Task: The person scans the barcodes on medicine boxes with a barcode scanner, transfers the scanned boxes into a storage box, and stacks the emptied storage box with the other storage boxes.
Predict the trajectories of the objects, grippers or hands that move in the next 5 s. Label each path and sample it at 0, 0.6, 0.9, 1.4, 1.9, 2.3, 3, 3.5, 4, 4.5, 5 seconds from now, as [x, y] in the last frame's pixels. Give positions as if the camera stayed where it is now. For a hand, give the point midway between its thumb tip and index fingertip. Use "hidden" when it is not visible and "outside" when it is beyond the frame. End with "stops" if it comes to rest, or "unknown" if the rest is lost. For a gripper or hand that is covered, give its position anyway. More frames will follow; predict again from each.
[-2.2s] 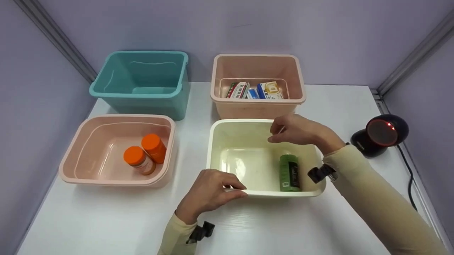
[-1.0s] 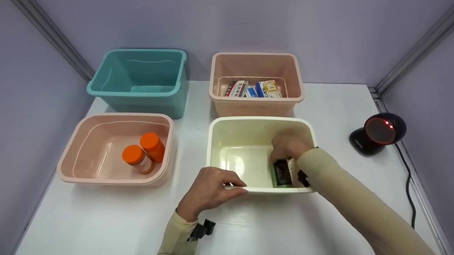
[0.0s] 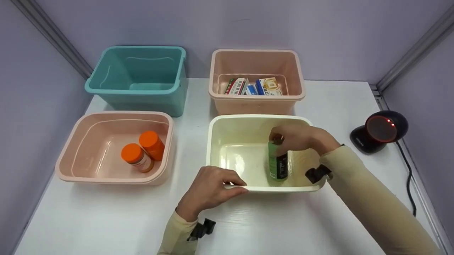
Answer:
green medicine bottle with black label: [278, 159] [289, 141] [294, 133] [305, 124] [312, 121] [331, 116] [353, 113] [356, 113] [357, 115] [355, 119] [362, 120]
right hand: [273, 148] [287, 130] [294, 121] [305, 113] [319, 111] [331, 103] [355, 95] [354, 99] [364, 100] [358, 108] [359, 103]

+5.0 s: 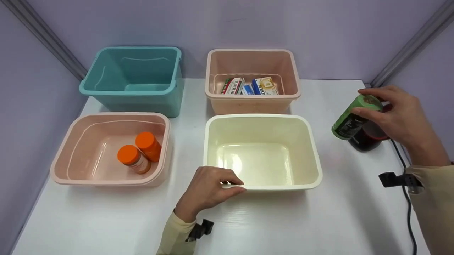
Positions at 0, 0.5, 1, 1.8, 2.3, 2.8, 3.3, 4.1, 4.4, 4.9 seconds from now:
green medicine bottle with black label: [356, 118] [357, 116] [351, 117] [371, 127] [372, 132] [370, 131] [369, 126] [364, 124] [363, 121] [358, 117]
right hand: [354, 101] [363, 100] [361, 106] [377, 111] [380, 116] [379, 114] [373, 109] [366, 109] [365, 107] [360, 103]

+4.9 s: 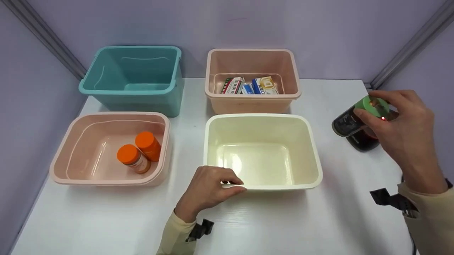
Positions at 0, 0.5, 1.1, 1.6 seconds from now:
green medicine bottle with black label: [359, 117] [339, 115] [315, 114] hidden
right hand: [360, 103] [342, 104] [316, 104] unknown

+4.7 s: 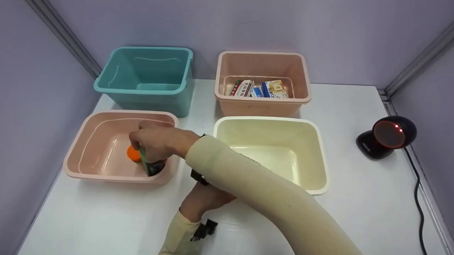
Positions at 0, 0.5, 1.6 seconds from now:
right hand: [144, 154] [143, 154] [216, 142]

